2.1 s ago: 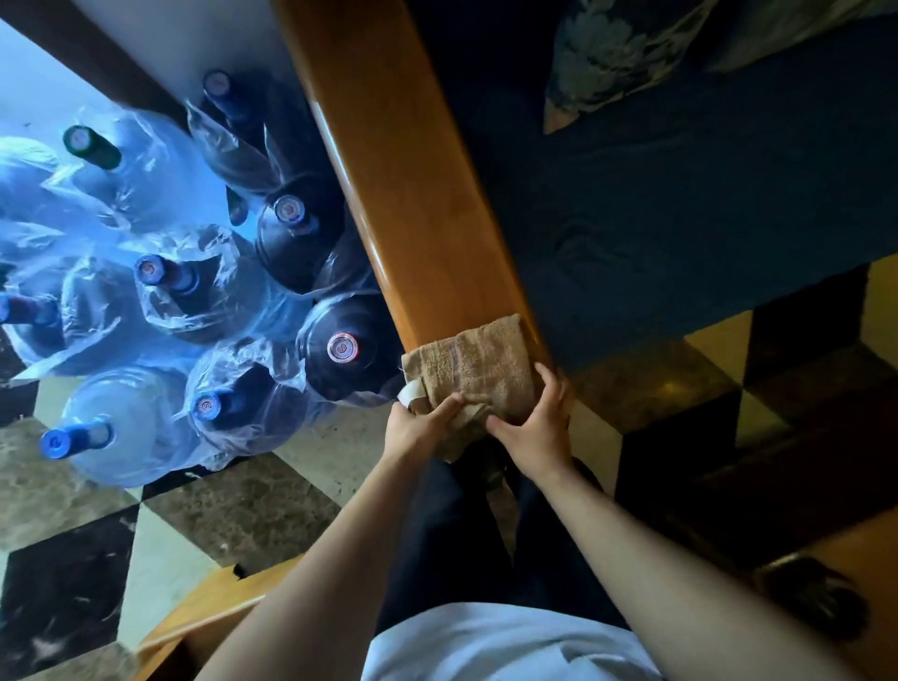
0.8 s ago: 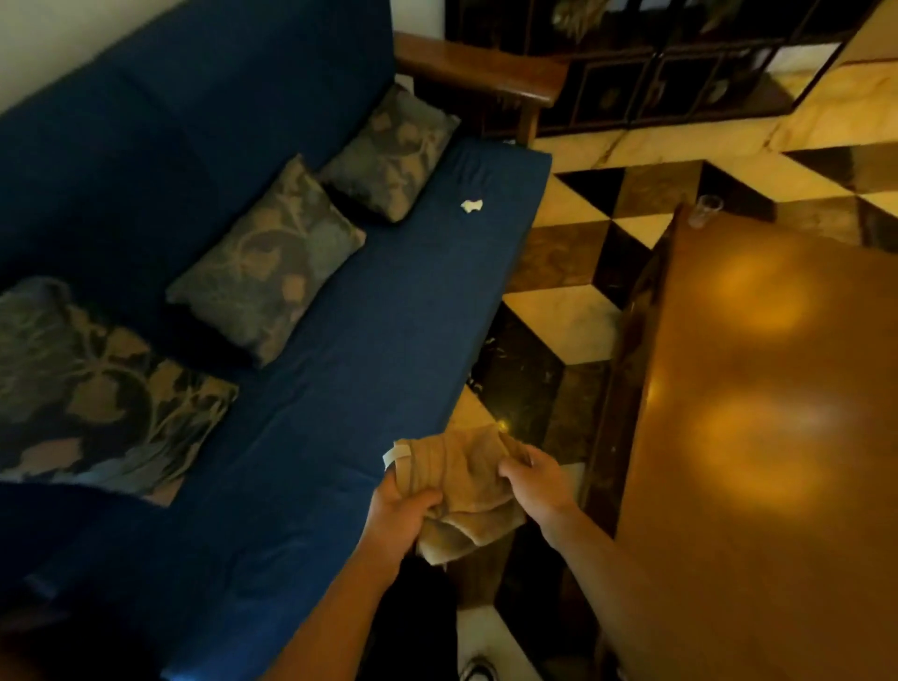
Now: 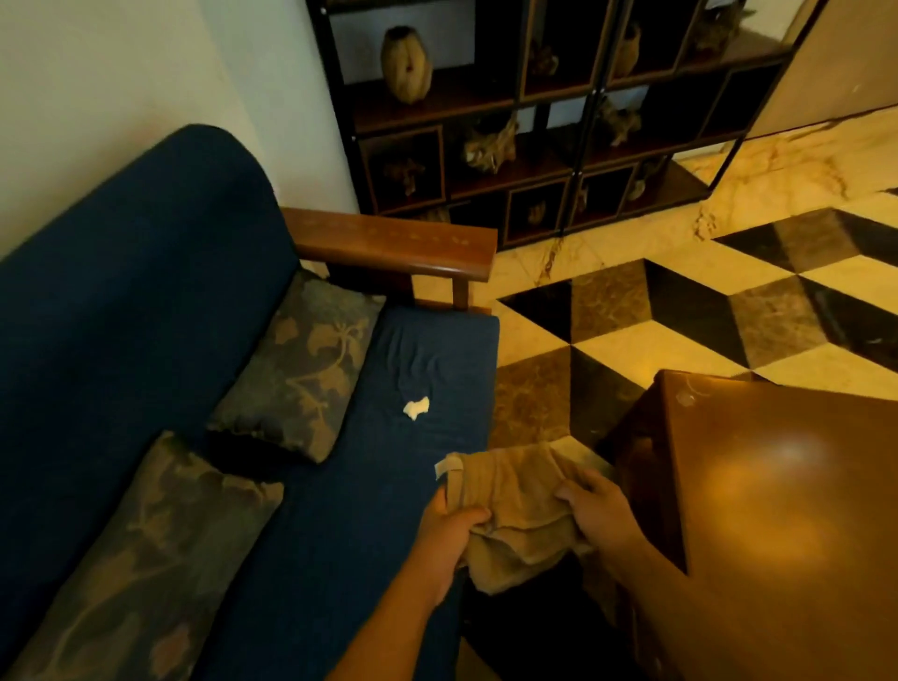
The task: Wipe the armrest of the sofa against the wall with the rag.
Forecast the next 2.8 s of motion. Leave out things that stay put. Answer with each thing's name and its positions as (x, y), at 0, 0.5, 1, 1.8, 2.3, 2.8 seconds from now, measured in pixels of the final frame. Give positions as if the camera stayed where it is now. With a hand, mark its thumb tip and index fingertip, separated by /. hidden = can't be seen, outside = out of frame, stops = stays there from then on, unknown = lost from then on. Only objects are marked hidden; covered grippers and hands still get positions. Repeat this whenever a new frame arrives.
tan rag with white tag: (514, 508) (516, 310) (482, 251) (468, 255) (427, 244) (469, 240)
left hand: (491, 516)/(468, 479) (497, 316)/(479, 301) (477, 260)/(460, 257) (397, 269)/(400, 288) (398, 274)/(403, 302) (398, 269)/(409, 296)
right hand: (553, 485)/(551, 476) (542, 290)/(543, 283) (504, 238)/(503, 237) (456, 233)/(478, 238) (404, 224)/(413, 239) (455, 224)/(465, 245)

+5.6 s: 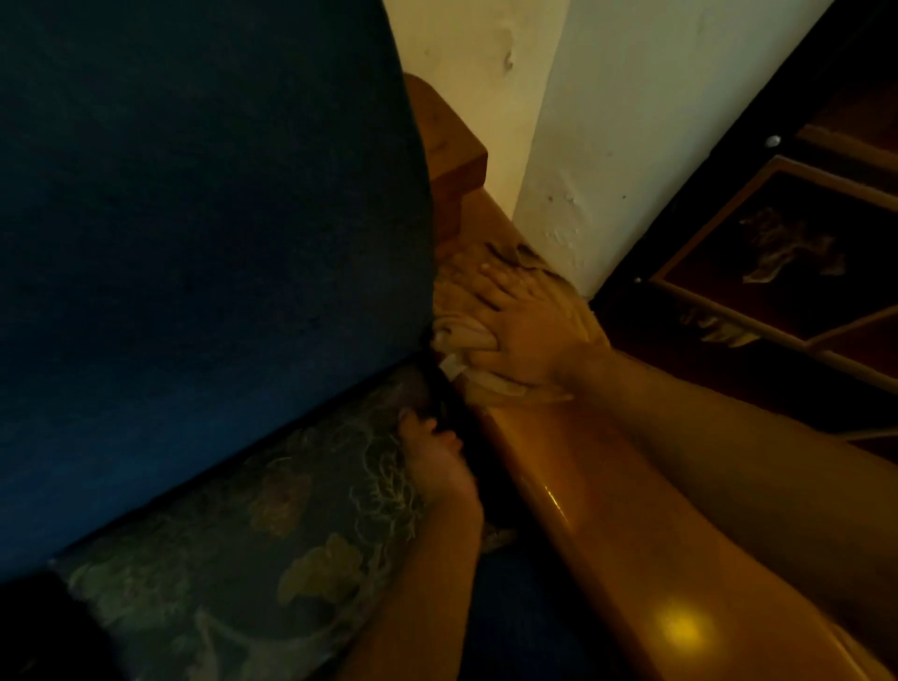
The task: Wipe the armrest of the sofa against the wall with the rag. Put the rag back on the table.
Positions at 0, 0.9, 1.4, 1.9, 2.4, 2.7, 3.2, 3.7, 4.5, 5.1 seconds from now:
tan rag with white tag: (508, 323) outside (658, 473) (534, 300) (768, 605) outside (580, 392) (619, 524) outside hidden
left hand: (408, 411)/(430, 414) (492, 399)/(454, 403) (533, 357)/(519, 328) (524, 365)/(511, 335) (537, 362)/(513, 332) (585, 465)/(565, 433) (480, 436)/(484, 413) (552, 535)/(550, 521) outside unknown
right hand: (457, 339)/(454, 270) outside/(713, 642) (596, 438)/(647, 393) (511, 267)/(540, 243) (740, 553)/(754, 522) outside/(837, 659) (491, 387)/(543, 322) (559, 590)/(561, 512) outside unknown

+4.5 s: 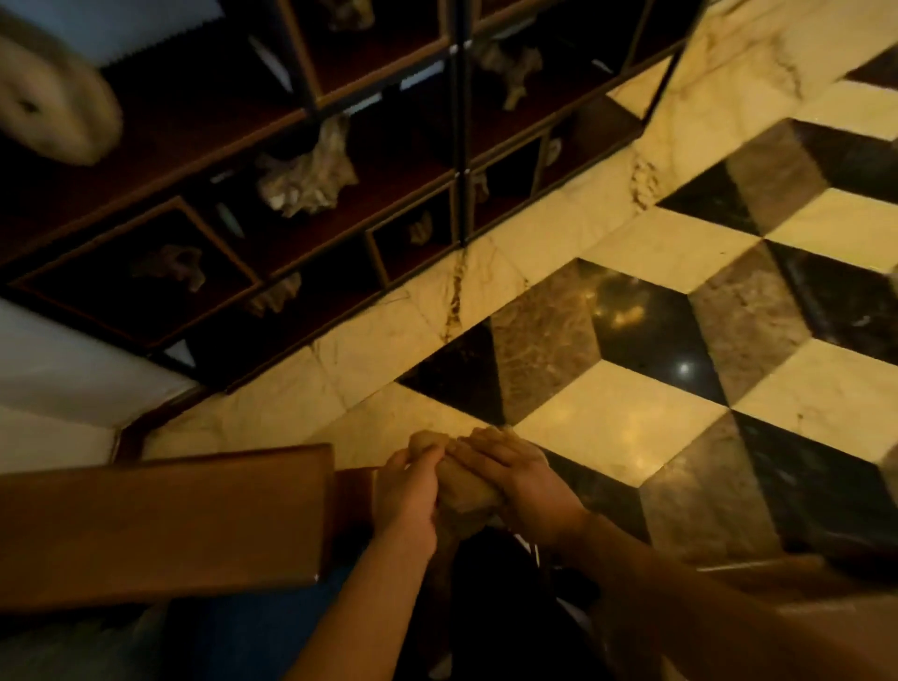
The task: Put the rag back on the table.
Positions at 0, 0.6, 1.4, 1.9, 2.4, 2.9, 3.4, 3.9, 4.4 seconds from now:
tan rag with white tag: (460, 484) (561, 300) outside outside outside hidden hidden hidden outside
left hand: (443, 437)/(436, 440) (590, 245)/(577, 244) outside outside outside unknown
right hand: (470, 497)/(456, 437) (584, 312)/(621, 228) outside outside outside unknown

